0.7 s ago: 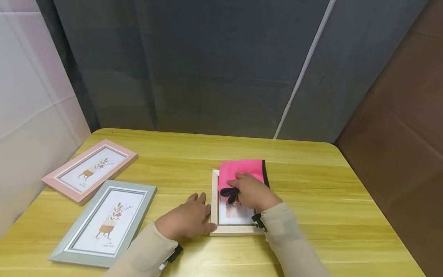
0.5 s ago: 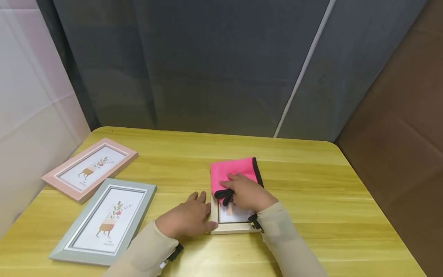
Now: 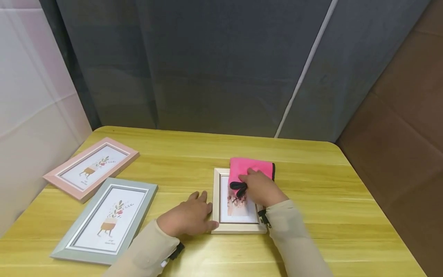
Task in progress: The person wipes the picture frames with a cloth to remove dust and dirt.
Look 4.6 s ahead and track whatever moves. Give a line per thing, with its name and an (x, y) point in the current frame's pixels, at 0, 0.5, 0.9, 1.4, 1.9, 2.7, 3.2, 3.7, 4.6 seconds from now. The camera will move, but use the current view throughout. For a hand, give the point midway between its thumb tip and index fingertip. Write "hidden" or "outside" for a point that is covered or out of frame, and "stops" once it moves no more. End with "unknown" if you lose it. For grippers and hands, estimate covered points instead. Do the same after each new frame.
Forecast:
pink cloth with black trim: (251, 172) (255, 173) (236, 175) (251, 174) (244, 174) (251, 173) (232, 174) (223, 201) (224, 200)
right hand: (233, 181) (240, 179) (219, 187) (235, 182) (232, 181) (234, 180) (218, 188) (213, 212) (208, 215)

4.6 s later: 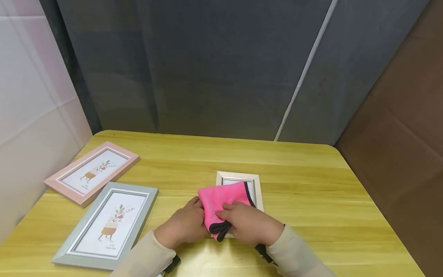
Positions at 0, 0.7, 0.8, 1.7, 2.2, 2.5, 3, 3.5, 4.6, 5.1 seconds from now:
pink cloth with black trim: (224, 204) (223, 203) (222, 203) (233, 203) (224, 208) (221, 203) (243, 201) (249, 204) (225, 208) (249, 199)
cream wooden picture frame: (239, 202) (237, 202) (237, 201) (236, 201) (234, 196) (230, 191) stops
left hand: (205, 220) (208, 218) (207, 219) (194, 202) (201, 184) (198, 181) stops
right hand: (208, 218) (211, 214) (211, 215) (227, 208) (213, 222) (211, 215) (227, 215) (230, 217) (217, 220) (239, 211)

